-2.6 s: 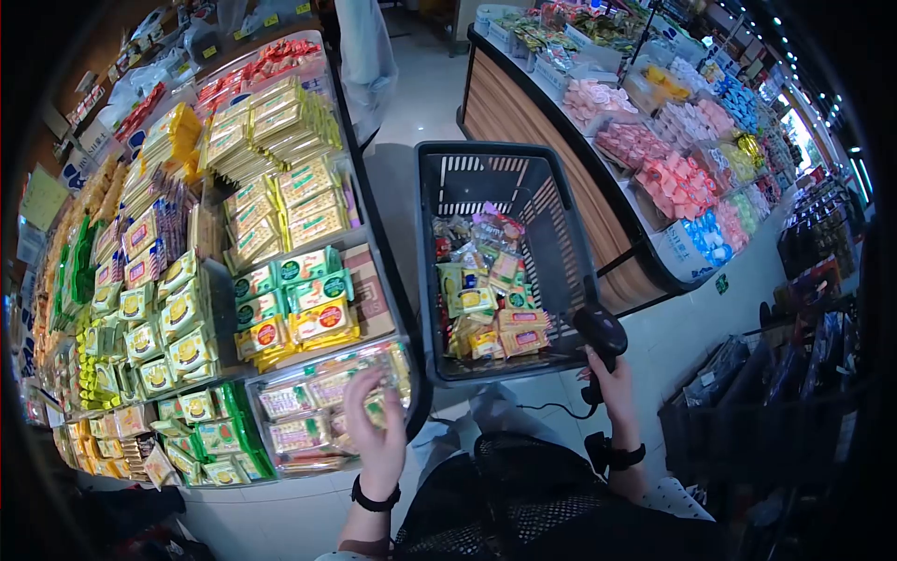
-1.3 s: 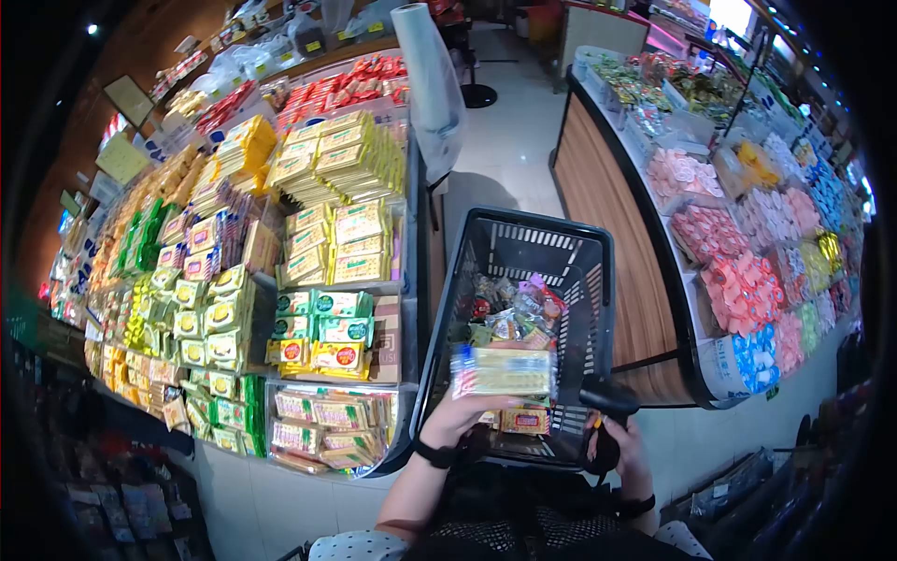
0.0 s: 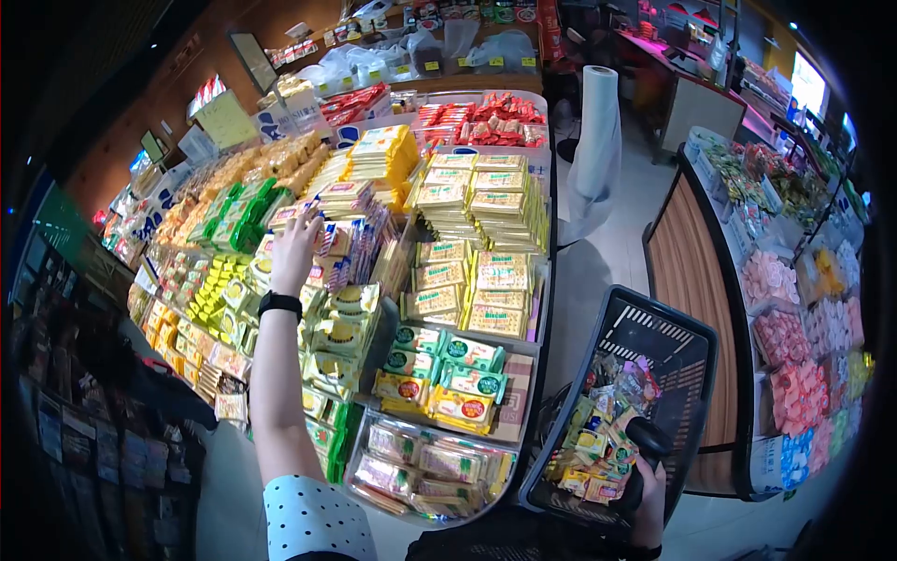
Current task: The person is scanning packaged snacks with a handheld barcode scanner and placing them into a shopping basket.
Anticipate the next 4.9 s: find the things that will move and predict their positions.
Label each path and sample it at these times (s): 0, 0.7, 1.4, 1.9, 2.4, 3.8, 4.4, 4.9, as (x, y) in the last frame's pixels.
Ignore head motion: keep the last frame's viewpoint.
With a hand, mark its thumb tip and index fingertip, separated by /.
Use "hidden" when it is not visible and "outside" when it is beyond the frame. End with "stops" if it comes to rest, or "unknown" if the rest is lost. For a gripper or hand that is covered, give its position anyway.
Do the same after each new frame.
black handheld barcode scanner: (646, 445) (677, 443) (718, 490) (723, 484) (658, 492) (630, 436) (686, 441) (718, 472)
cracker pack with red, white and blue striped ends: (604, 491) (604, 491) (617, 482) (668, 449) (614, 485) (293, 260) (383, 268) hidden
pale green snack pack with yellow picture: (590, 442) (590, 442) (590, 442) (590, 442) (590, 442) (590, 442) (590, 442) (596, 422)
left hand: (306, 239)/(319, 216) (477, 306)/(494, 267) (616, 483)/(629, 468) (667, 470)/(682, 422) (632, 501)/(631, 469) (300, 275)/(290, 274) (417, 275)/(399, 256) (609, 434)/(620, 407)
right hand: (640, 457)/(639, 448) (668, 450)/(667, 444) (714, 492)/(710, 484) (716, 493)/(711, 488) (656, 509)/(648, 509) (629, 444)/(626, 441) (681, 447)/(675, 443) (714, 480)/(706, 471)

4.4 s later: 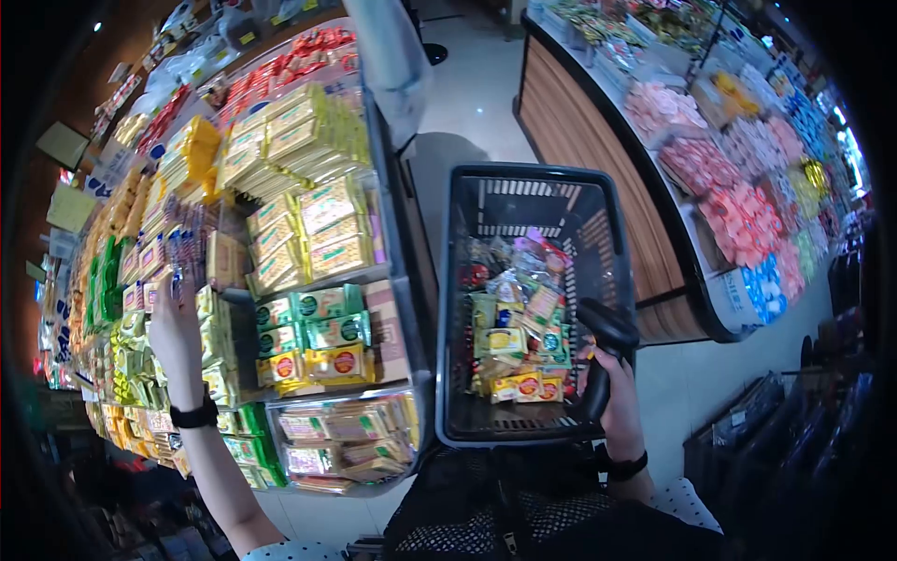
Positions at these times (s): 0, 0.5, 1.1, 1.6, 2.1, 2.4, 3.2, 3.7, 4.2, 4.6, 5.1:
black handheld barcode scanner: (607, 337) (672, 360) (661, 358) (657, 373) (623, 413) (633, 384) (677, 379) (661, 362) (642, 355) (652, 351) (666, 355)
pale green snack pack with yellow picture: (503, 341) (503, 329) (504, 340) (503, 341) (570, 366) (548, 397) (179, 357) (202, 333) hidden hidden hidden
pale green snack pack with yellow picture: (482, 311) (482, 311) (482, 311) (482, 311) (482, 311) (482, 311) (482, 311) (482, 311) (482, 311) (488, 302) (553, 290)
left hand: (190, 279)/(172, 269) (519, 340)/(519, 305) (512, 350)/(505, 341) (526, 375)/(493, 319) (584, 388)/(566, 344) (562, 416)/(541, 373) (183, 366)/(175, 352) (236, 360)/(214, 327) (519, 332)/(499, 316) (510, 310)/(492, 292) (559, 311)/(538, 282)
right hand: (601, 348)/(593, 343) (669, 372)/(655, 362) (661, 366)/(647, 358) (658, 394)/(639, 385) (622, 442)/(611, 445) (630, 405)/(622, 404) (667, 391)/(659, 386) (651, 374)/(644, 369) (636, 370)/(627, 370) (646, 369)/(633, 370) (657, 376)/(646, 377)

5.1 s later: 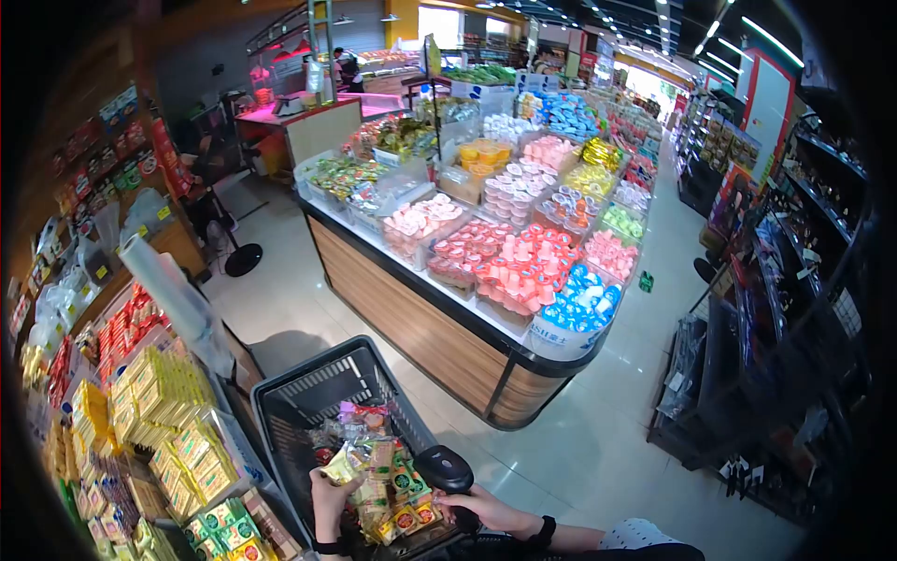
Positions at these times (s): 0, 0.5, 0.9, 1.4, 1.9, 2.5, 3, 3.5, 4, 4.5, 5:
black handheld barcode scanner: (444, 474) (368, 545) (360, 555) outside (341, 546) (323, 536) (324, 536) (322, 539) (325, 545) (326, 539) (319, 535)
pale green snack pack with yellow picture: (343, 466) (309, 533) hidden hidden hidden hidden hidden hidden hidden hidden hidden
left hand: (355, 478)/(328, 466) (313, 531)/(316, 520) unknown
right hand: (442, 495)/(437, 499) outside outside outside outside/(336, 553) outside unknown

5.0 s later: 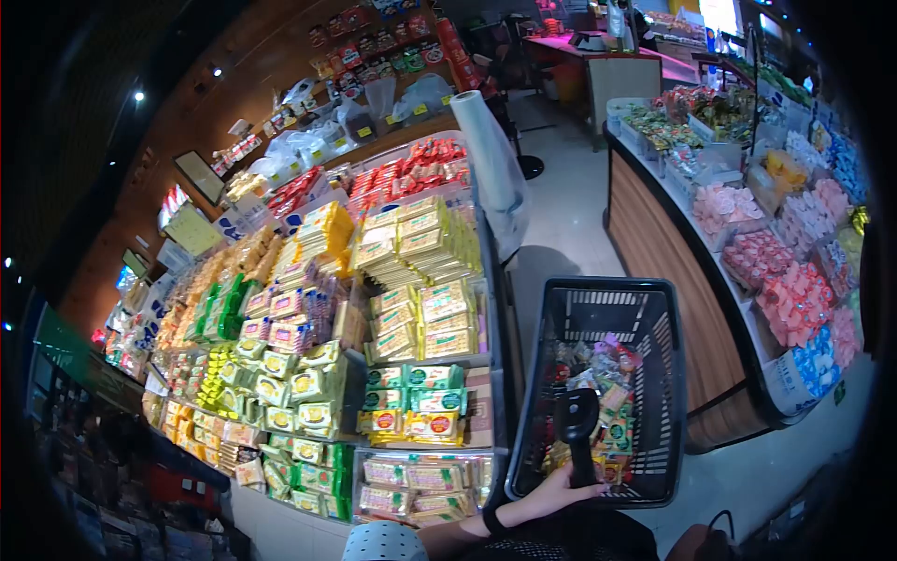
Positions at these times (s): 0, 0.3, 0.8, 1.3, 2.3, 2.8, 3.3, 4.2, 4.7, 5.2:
black handheld barcode scanner: (577, 421) (582, 419) (582, 422) (572, 419) (592, 444) (591, 448) (612, 439) (646, 424) (630, 426) (629, 426)
left hand: (601, 486)/(600, 476) (602, 483)/(603, 474) (606, 487)/(605, 477) (604, 478)/(602, 469) (635, 485)/(628, 477) (638, 482)/(629, 476) unknown

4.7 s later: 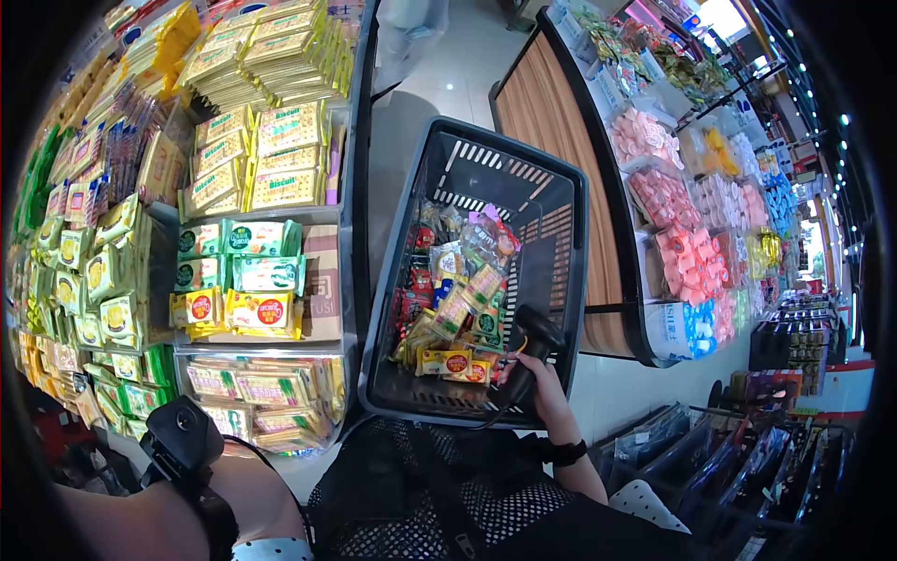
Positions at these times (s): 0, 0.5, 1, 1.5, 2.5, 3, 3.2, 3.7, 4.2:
black handheld barcode scanner: (534, 341) (528, 339) (548, 341) (586, 350) (586, 370) (590, 382) (589, 378) (588, 380) (600, 362)
beige cracker pack with green and pink label: (484, 285) (484, 285) (484, 285) (484, 285) (519, 332) (458, 314) (253, 360) (194, 391) (199, 383)
right hand: (525, 352)/(510, 356) (522, 350)/(505, 356) (533, 356)/(519, 358) (567, 374)/(559, 374) (574, 408)/(567, 391) (567, 414)/(561, 394) (566, 407)/(561, 388) (568, 402)/(558, 384) (581, 390)/(570, 369)

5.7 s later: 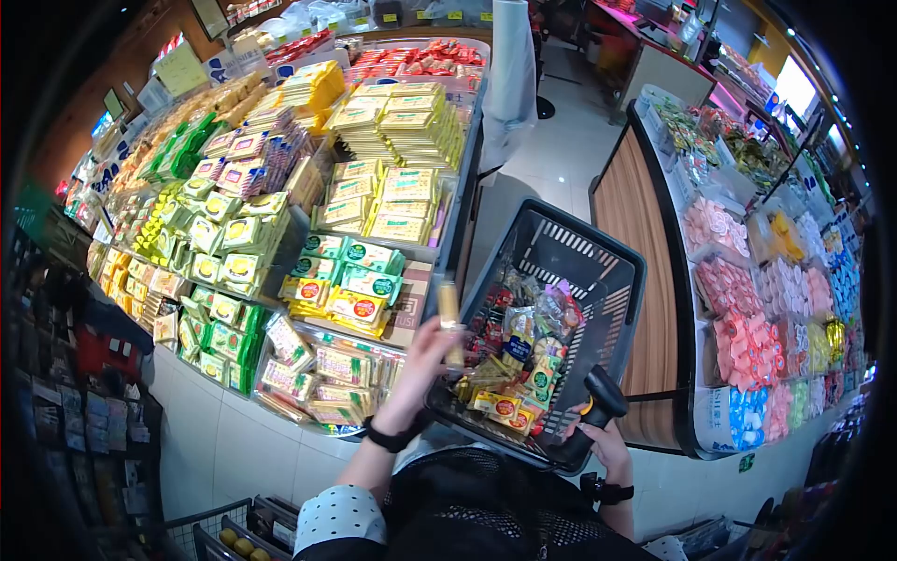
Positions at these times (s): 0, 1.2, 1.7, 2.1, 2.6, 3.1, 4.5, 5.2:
black handheld barcode scanner: (601, 398) (606, 385) (609, 383) (610, 384) (607, 386) (602, 383) (610, 374) (615, 373)
beige cracker pack with green and pink label: (450, 323) (318, 365) (318, 365) (318, 365) hidden hidden hidden hidden
yellow biscuit pack: (486, 376) (486, 376) (496, 369) (526, 316) (568, 333) (577, 358) (411, 199) (464, 206)
left hand: (450, 330)/(452, 319) (469, 325)/(460, 301) (508, 362)/(493, 352) (528, 316)/(512, 316) (544, 332)/(554, 322) (555, 367)/(571, 364) (396, 201)/(381, 204) (514, 367)/(509, 364)
right hand: (583, 424)/(579, 405) (591, 407)/(578, 391) (593, 408)/(583, 391) (595, 407)/(584, 391) (592, 409)/(580, 392) (590, 402)/(578, 395) (596, 392)/(587, 386) (605, 393)/(594, 392)

